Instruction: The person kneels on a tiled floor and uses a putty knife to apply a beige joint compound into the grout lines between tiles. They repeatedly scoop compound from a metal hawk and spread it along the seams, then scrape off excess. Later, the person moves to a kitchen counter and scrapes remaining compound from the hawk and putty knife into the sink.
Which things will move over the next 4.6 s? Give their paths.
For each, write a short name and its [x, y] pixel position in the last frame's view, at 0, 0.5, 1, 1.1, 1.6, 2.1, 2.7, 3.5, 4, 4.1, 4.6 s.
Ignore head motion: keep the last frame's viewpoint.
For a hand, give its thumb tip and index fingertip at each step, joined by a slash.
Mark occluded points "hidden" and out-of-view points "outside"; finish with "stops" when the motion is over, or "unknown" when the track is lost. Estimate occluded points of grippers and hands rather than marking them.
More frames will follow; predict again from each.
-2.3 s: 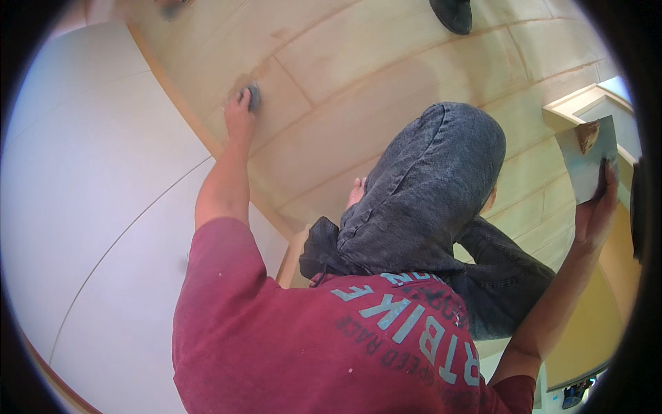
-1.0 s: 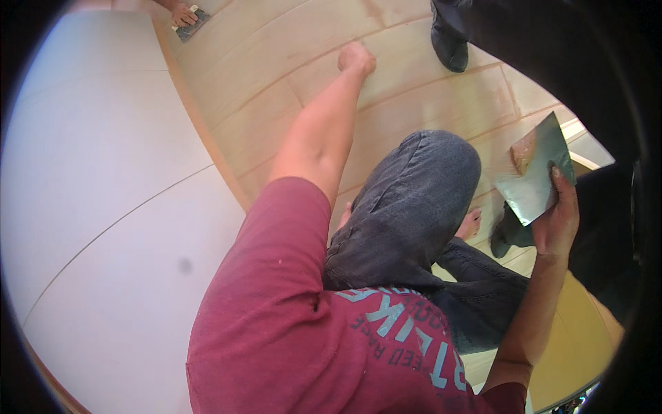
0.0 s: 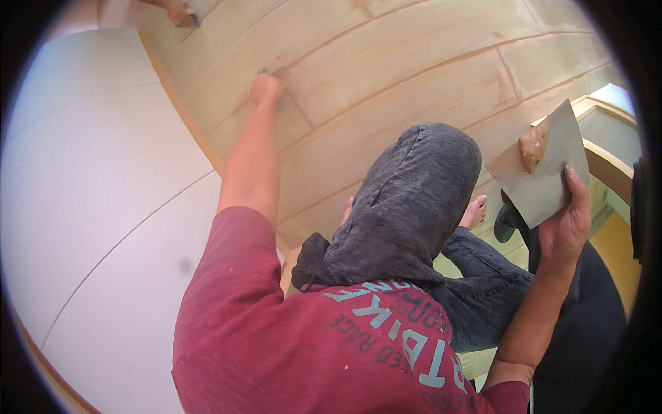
dark blue steel putty knife: [264, 72] [329, 32] [296, 63] [305, 75] [257, 82] [314, 47] [407, 55] outside outside outside outside
silver metal hawk plate: [541, 166] [543, 163] [548, 167] [545, 166] [550, 175] [551, 184] [564, 171] [396, 36] [171, 76] [161, 93] [175, 49]
left hand: [274, 82]/[270, 86] [342, 44]/[337, 44] [289, 74]/[292, 59] [294, 87]/[298, 70] [263, 93]/[260, 95] [323, 62]/[318, 62] [381, 42]/[404, 36] outside [153, 93]/[152, 85] [148, 107]/[149, 99] [145, 71]/[156, 56]
right hand: [574, 172]/[558, 150] [581, 170]/[564, 148] [579, 175]/[566, 156] [577, 175]/[564, 156] [580, 184]/[568, 167] [580, 194]/[569, 174] [592, 184]/[583, 160] [463, 22]/[397, 6] unknown

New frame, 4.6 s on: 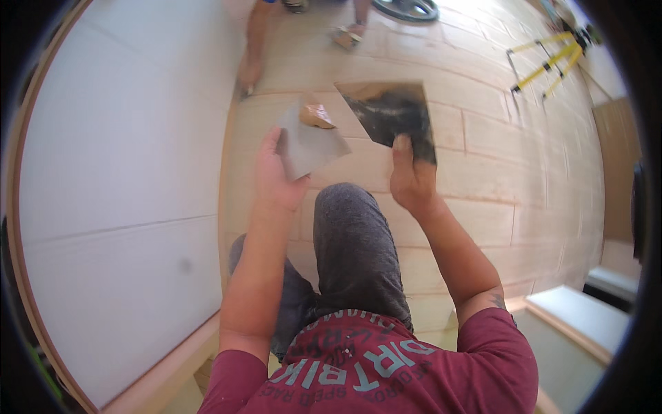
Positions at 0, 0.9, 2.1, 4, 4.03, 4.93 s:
dark blue steel putty knife: [393, 114] [399, 147] [261, 185] [245, 189] [249, 189] [234, 186]
silver metal hawk plate: [310, 138] [201, 225] [220, 208] [214, 374] [215, 373] [221, 381]
left hand: [276, 127]/[290, 121] [175, 229]/[181, 217] [194, 205]/[201, 195] [188, 391]/[188, 391] [188, 391]/[188, 392] [194, 397]/[193, 396]
right hand: [387, 139]/[386, 111] [406, 152]/[398, 145] [290, 177]/[254, 177] [252, 183]/[248, 186] [255, 184]/[251, 187] [239, 180]/[231, 186]

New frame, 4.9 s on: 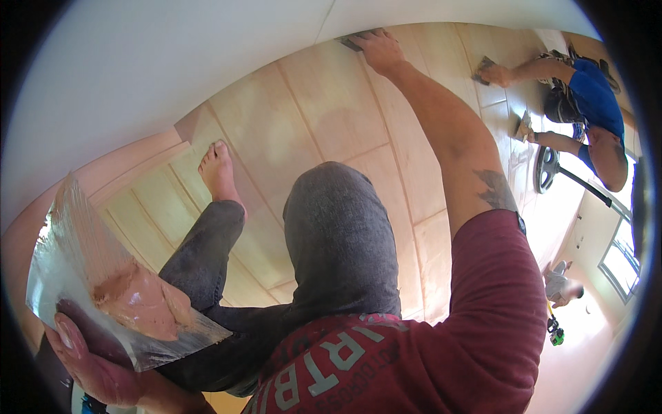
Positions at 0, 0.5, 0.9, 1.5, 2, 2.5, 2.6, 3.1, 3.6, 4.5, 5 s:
dark blue steel putty knife: [355, 41] [373, 79] [354, 39] [379, 83] [366, 53] [376, 99] [385, 117] [359, 49] [377, 108] [380, 131] [429, 191]
silver metal hawk plate: [109, 288] [115, 258] [121, 274] [118, 258] [121, 254] [120, 245] [120, 240] [122, 253] [109, 247] [111, 225] [136, 151]
left hand: [56, 319]/[47, 293] [59, 295]/[51, 269] [59, 312]/[49, 289] [61, 304]/[52, 275] [68, 291]/[59, 263] [61, 282]/[60, 256] [63, 275]/[61, 243] [57, 297]/[50, 270] [54, 286]/[52, 255] [43, 267]/[47, 224] [46, 162]/[74, 116]
right hand: [369, 47]/[353, 36] [389, 85]/[374, 75] [368, 43]/[351, 38] [390, 91]/[372, 77] [382, 60]/[366, 50] [387, 100]/[374, 94] [396, 120]/[384, 114] [371, 52]/[361, 44] [388, 114]/[372, 101] [392, 135]/[378, 128] [432, 199]/[432, 188]

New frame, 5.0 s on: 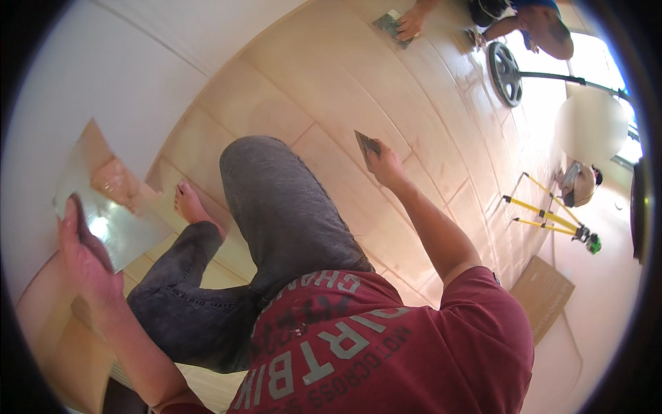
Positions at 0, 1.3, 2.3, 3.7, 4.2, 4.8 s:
dark blue steel putty knife: [366, 147] [481, 101] [391, 122] [403, 128] [374, 100] [387, 129]
silver metal hawk plate: [107, 199] outside [420, 47] [424, 49] [410, 37] [420, 39]
right hand: [371, 153]/[369, 143] [498, 106]/[492, 97] [390, 133]/[390, 123] [398, 131]/[397, 132] [376, 103]/[375, 101] [392, 141]/[392, 130]

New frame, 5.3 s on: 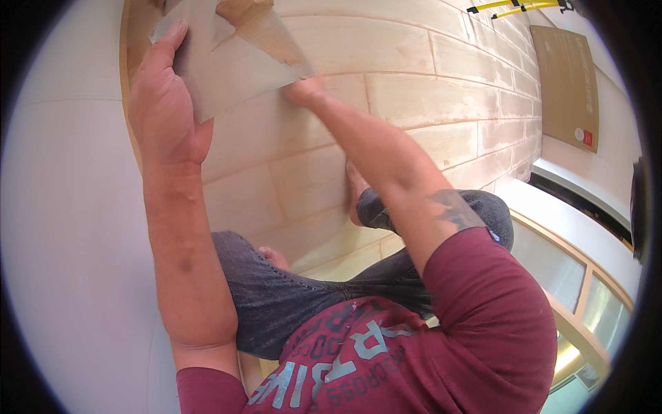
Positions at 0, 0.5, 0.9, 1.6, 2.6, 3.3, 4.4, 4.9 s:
dark blue steel putty knife: [290, 85] [250, 55] hidden hidden [481, 410] [484, 388] [486, 388] [487, 380]
silver metal hawk plate: [233, 57] [153, 50] hidden [595, 350] [495, 392] [490, 390] [489, 380] [489, 380]
left hand: [170, 35]/[186, 23] [112, 36]/[137, 27] unknown
right hand: [291, 81]/[291, 78] [260, 35]/[255, 46] unknown

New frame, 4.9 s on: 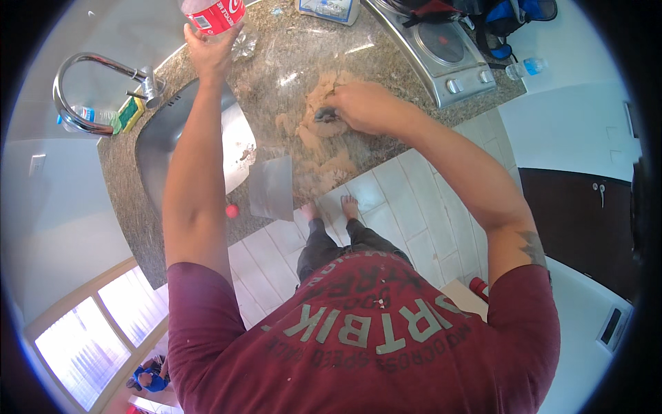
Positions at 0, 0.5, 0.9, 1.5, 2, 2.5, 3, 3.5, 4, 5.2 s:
dark blue steel putty knife: [326, 114] [328, 99] [336, 102] [368, 106] [395, 119] [368, 98] [367, 99] [367, 104] [333, 65] [389, 116]
silver metal hawk plate: [271, 187] [271, 187] [271, 187] [271, 187] [271, 187] [271, 187] [271, 187] [271, 187] [260, 203] [310, 142]
clear plastic bottle with red label: [216, 16] outside [223, 60] [241, 149] [246, 150] [217, 117] [187, 39] [195, 39] stops
left hand: [242, 24]/[193, 22] [257, 14]/outside [215, 97]/[193, 53] [210, 175]/[210, 124] [218, 174]/[214, 127] [216, 148]/[187, 105] [230, 42]/[186, 32] [231, 47]/[179, 51] [251, 195]/[235, 186] [287, 127]/[276, 132]
right hand: [346, 112]/[335, 105] [353, 111]/[344, 113] [359, 115]/[348, 113] [378, 114]/[377, 109] [398, 104]/[401, 106] [368, 82]/[372, 81] [368, 83]/[370, 82] [371, 88]/[374, 85] [319, 55]/[325, 40] [399, 104]/[394, 102]

